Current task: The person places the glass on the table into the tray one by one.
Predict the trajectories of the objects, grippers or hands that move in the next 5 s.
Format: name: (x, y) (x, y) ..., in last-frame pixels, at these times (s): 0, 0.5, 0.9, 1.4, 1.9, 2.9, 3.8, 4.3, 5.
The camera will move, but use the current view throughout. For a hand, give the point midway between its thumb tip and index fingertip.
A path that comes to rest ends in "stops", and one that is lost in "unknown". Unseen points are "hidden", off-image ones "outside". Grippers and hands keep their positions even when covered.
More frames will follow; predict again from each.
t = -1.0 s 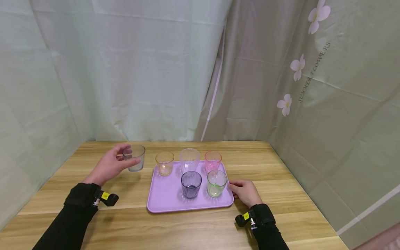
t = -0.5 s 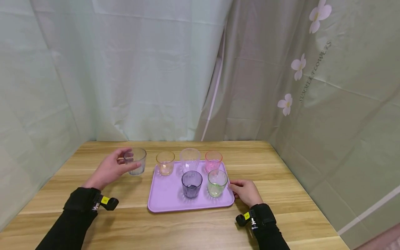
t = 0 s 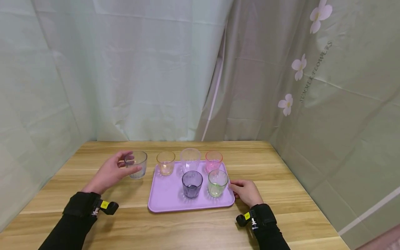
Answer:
pale blue glass: (136, 165) (139, 165) (142, 166) (148, 167) (155, 169) (163, 179) (165, 185) stops
left hand: (130, 159) (133, 160) (136, 161) (141, 163) (148, 165) (157, 177) (159, 184) (159, 183) (158, 179)

